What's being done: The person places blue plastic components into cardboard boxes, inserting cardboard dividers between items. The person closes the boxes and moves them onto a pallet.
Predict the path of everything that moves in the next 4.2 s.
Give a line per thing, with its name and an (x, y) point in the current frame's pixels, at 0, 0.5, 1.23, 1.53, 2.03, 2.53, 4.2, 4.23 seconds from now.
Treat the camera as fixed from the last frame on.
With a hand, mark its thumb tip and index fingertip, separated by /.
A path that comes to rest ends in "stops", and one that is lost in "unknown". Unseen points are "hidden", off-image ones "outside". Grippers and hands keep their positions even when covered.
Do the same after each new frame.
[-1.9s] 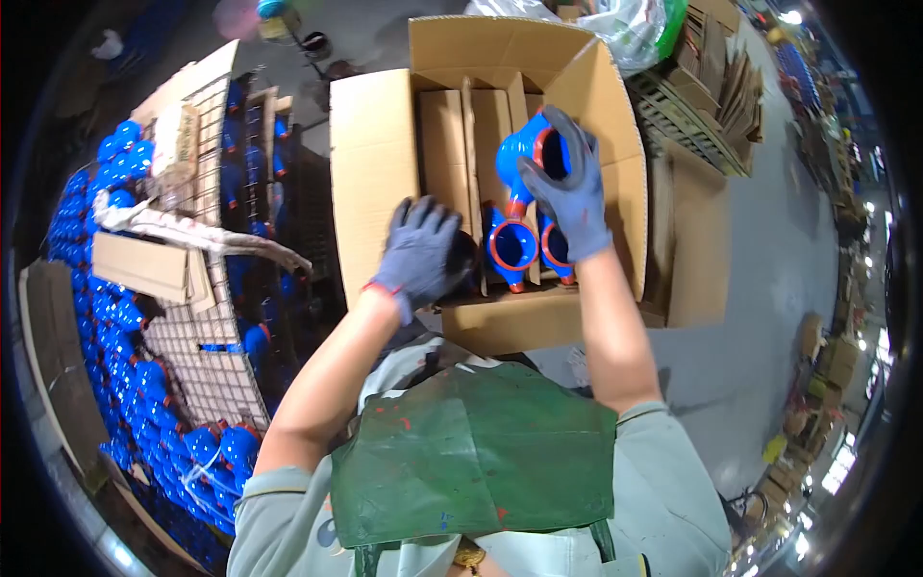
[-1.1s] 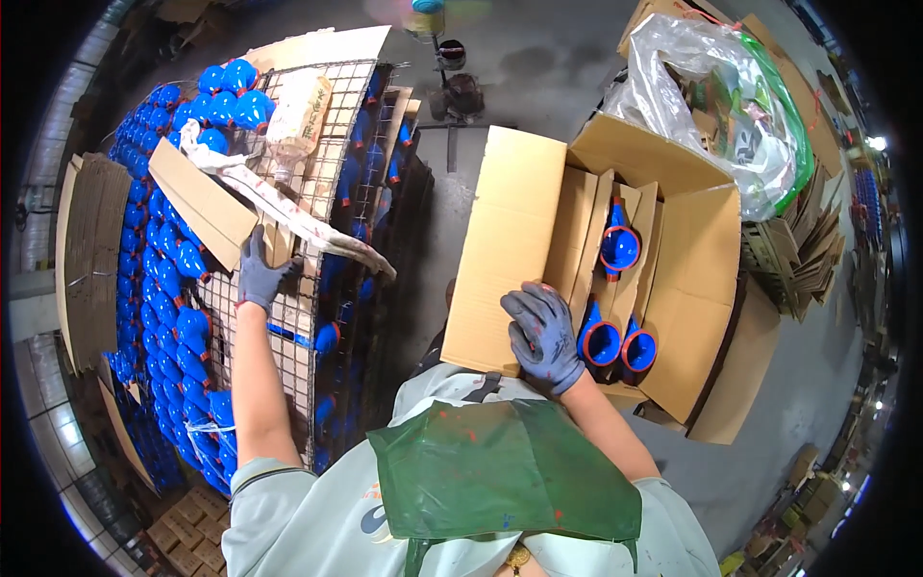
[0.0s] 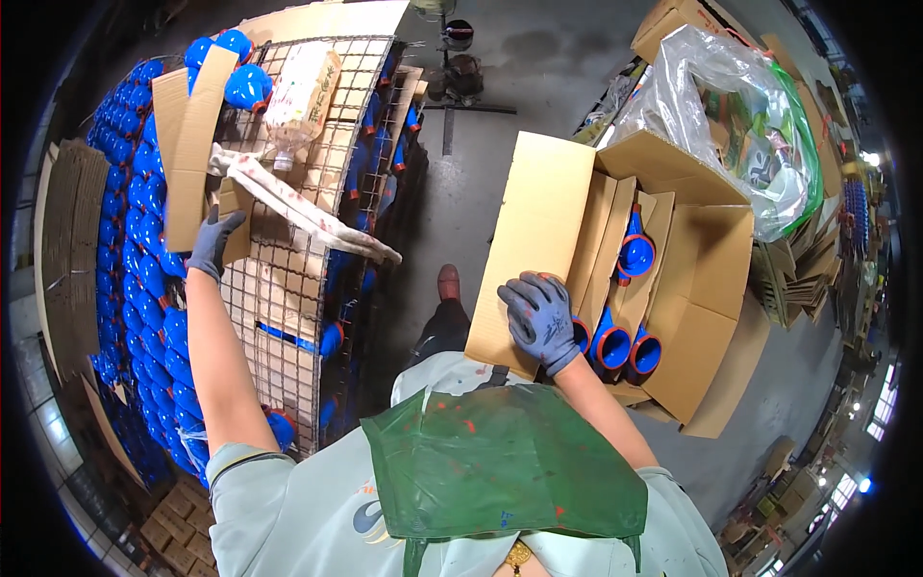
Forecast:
stack of small cardboard dividers: (234, 219) (256, 253) (378, 293) (590, 332) (622, 380) (611, 399) (584, 389) (580, 388)
left hand: (242, 211)/(237, 200) (266, 256)/(243, 231) (374, 333)/(361, 300) (562, 330)/(551, 287) (590, 307)/(602, 292) (609, 317)/(611, 314) (636, 271)/(660, 246) (640, 274)/(662, 249)
right hand: (514, 313)/(505, 291) (512, 311)/(505, 292) (495, 317)/(481, 253) (607, 327)/(575, 302) (635, 380)/(630, 354) (624, 397)/(621, 374) (627, 381)/(623, 359) (624, 381)/(620, 360)

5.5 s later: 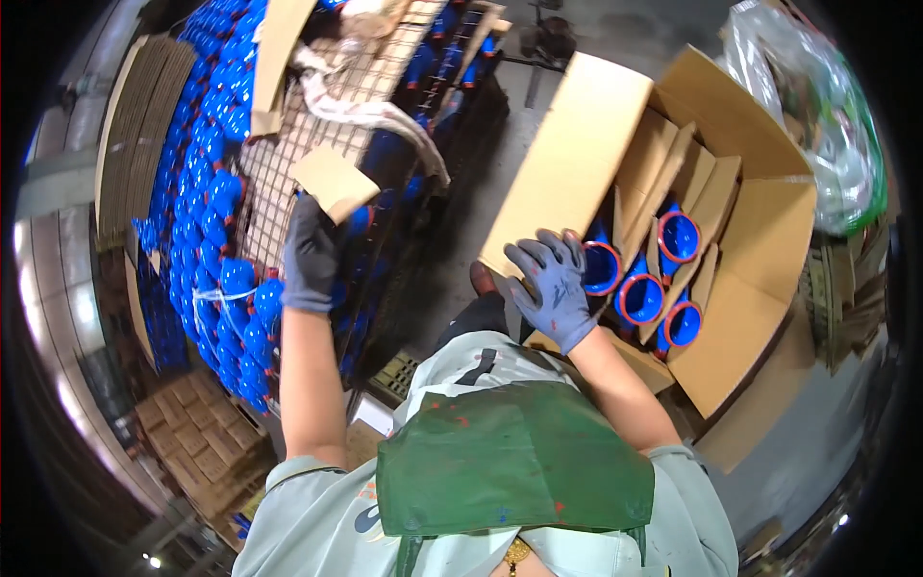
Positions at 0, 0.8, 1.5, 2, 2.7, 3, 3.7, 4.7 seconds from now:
blue component with red rim: hidden (518, 277) (631, 199) stops
blue component with red rim: hidden hidden (260, 336) (347, 298) (727, 249) (714, 261) hidden hidden
stack of small cardboard dividers: (333, 182) (300, 210) stops
left hand: (314, 211)/(317, 199) (480, 309)/(481, 248) (278, 336)/(244, 332) (378, 316)/(321, 279) (674, 317)/(703, 295) (630, 286)/(647, 265) (774, 87)/(786, 97) (793, 113)/(799, 119)
right hand: (519, 281)/(517, 247) (539, 254)/(522, 218) (576, 233)/(585, 191) (433, 285)/(436, 237) (707, 254)/(728, 225) (707, 241)/(717, 246) (687, 249)/(697, 247) (688, 248)/(692, 250)

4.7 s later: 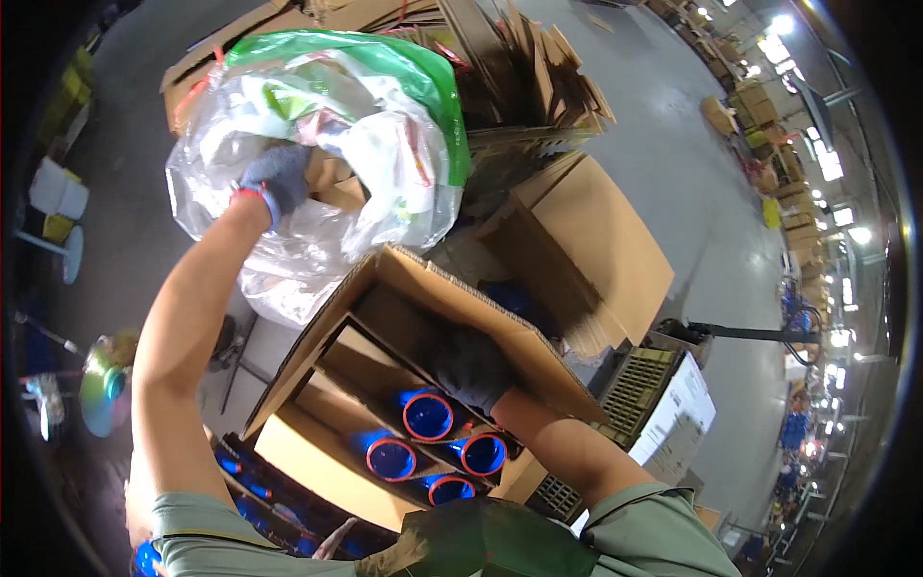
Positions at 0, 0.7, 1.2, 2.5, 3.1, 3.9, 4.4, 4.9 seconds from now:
stack of small cardboard dividers: (329, 180) (416, 469) (400, 557) (459, 455) (478, 457) (493, 446) outside outside
left hand: (300, 174)/(309, 159) (421, 515)/(364, 502) (442, 567)/(348, 561) (352, 435)/(352, 412) (375, 388)/(371, 368) (438, 352)/(441, 319) outside outside
right hand: (440, 371)/(441, 365) (452, 442)/(420, 412) (441, 539)/(400, 505) (481, 430)/(461, 420) (501, 429)/(468, 416) (516, 420)/(493, 411) (427, 540)/(395, 534) (424, 517)/(406, 521)

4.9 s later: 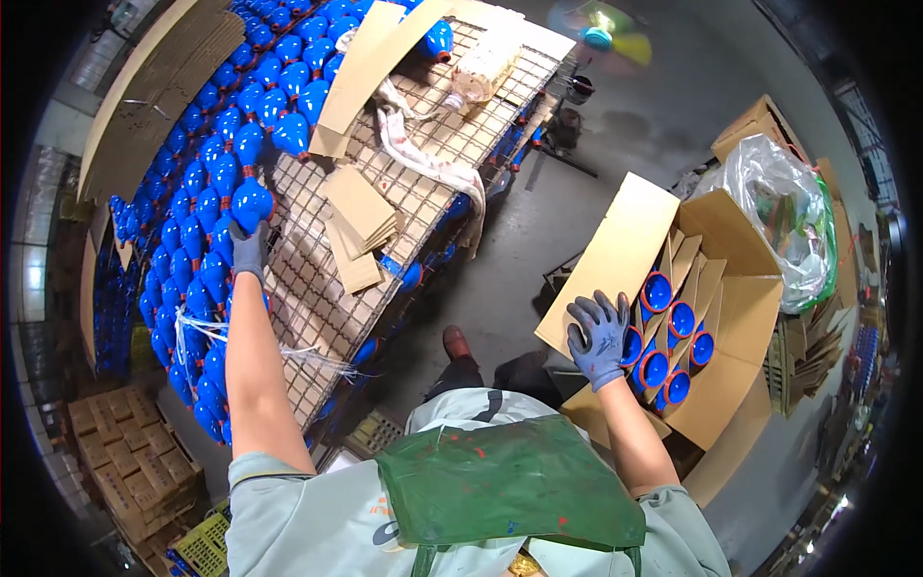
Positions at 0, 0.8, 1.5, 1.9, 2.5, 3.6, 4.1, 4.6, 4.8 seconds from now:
blue component with red rim: (251, 203) (698, 281) (683, 250) stops
blue component with red rim: hidden hidden (252, 306) (252, 306) (299, 303) (709, 276) stops
blue component with red rim: hidden hidden hidden (240, 342) (240, 342) (242, 339) (399, 301) (758, 298) (730, 306)
white plastic string: (216, 332) (216, 332) (218, 331) (199, 215) (291, 165) stops
left hand: (269, 219)/(240, 216) (640, 369)/(642, 343) (222, 315)/(191, 331) (178, 174)/(167, 152) (298, 302)/(288, 285) (270, 330)/(236, 316) (372, 278)/(404, 275) (727, 341)/(740, 327) (689, 348)/(704, 329)
right hand: (579, 328)/(576, 310) (708, 278)/(725, 261) (611, 290)/(620, 261) (592, 307)/(601, 275) (589, 307)/(600, 277) (607, 324)/(615, 294) (559, 355)/(579, 306) (752, 305)/(773, 283) (718, 298)/(741, 277)

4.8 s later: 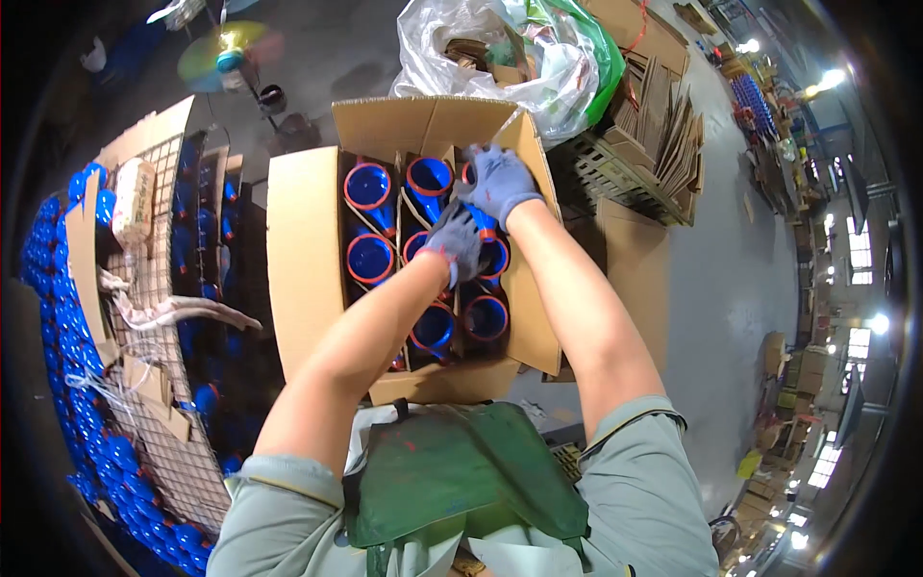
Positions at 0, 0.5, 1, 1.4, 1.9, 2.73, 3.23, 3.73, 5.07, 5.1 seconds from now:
open cardboard box with partitions: (421, 252) (421, 252) (418, 261) (412, 248) (405, 294) (450, 336) (469, 317) (465, 417) outside outside
blue component with red rim: (418, 248) (418, 248) (418, 248) (420, 250) (397, 294) (454, 340) (484, 313) (473, 385) hidden hidden
blue component with red rim: (369, 258) (369, 258) (369, 258) (359, 255) (367, 292) (378, 334) (429, 337) (461, 424) hidden hidden
blue component with red rim: (492, 257) (492, 257) (492, 257) (481, 247) (449, 255) (517, 343) (530, 293) (490, 350) hidden hidden
blue component with red rim: (369, 189) (369, 189) (369, 189) (358, 189) (372, 230) (389, 275) (398, 296) hidden hidden hidden
blue component with red rim: (430, 180) (430, 180) (430, 180) (422, 178) (439, 222) (459, 274) (452, 264) hidden hidden hidden
blue component with red rim: (480, 180) (464, 181) (453, 179) (475, 186) (491, 231) (509, 286) (503, 261) hidden hidden hidden
left hand: (480, 253)/(483, 219) (358, 270)/(345, 226) (315, 126)/(320, 105) (297, 92)/(321, 96) (209, 288)/(242, 289) (326, 290)/(342, 295) (351, 371)/(358, 364) (446, 487)/(444, 468) outside (519, 575)/(510, 575)
right hand: (453, 188)/(467, 142) (445, 188)/(447, 156) (506, 424)/(504, 403) (525, 339)/(520, 321) (515, 253)/(522, 240) (571, 249)/(548, 244) (527, 196)/(507, 192) (393, 295)/(383, 308) (495, 401)/(493, 389) (506, 378)/(508, 364)

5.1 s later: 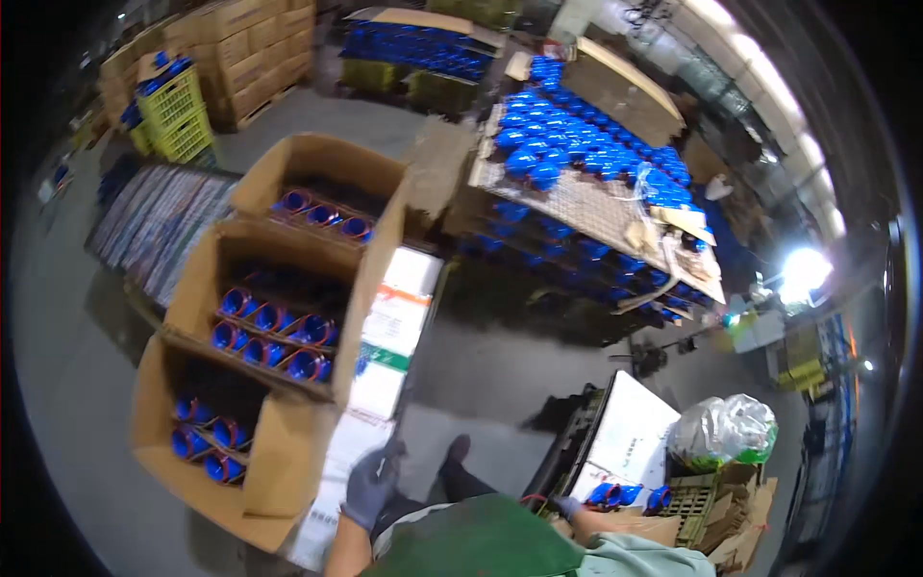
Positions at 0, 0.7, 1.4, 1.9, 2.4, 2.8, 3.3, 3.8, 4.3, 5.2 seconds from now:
folding cardboard box with green print: hidden (369, 182) (369, 182) (392, 128) (535, 40) (678, 294) (705, 394) (717, 392) (688, 439) (679, 454)
left hand: (383, 457)/(386, 444) (479, 266)/(479, 260) (353, 180)/(336, 180) (377, 130)/(367, 126) (473, 62)/(468, 56) (569, 201)/(569, 207) (708, 411)/(724, 409) (684, 360)/(682, 364) (705, 403)/(707, 409) (704, 437)/(717, 447)
right hand: (519, 495)/(523, 499) (545, 264)/(544, 258) (535, 239)/(545, 232) (536, 225)/(546, 216) (602, 216)/(603, 215) (712, 408)/(707, 397) (703, 420)/(696, 420) (726, 447)/(734, 462) (675, 412)/(686, 417) (660, 416)/(663, 413)

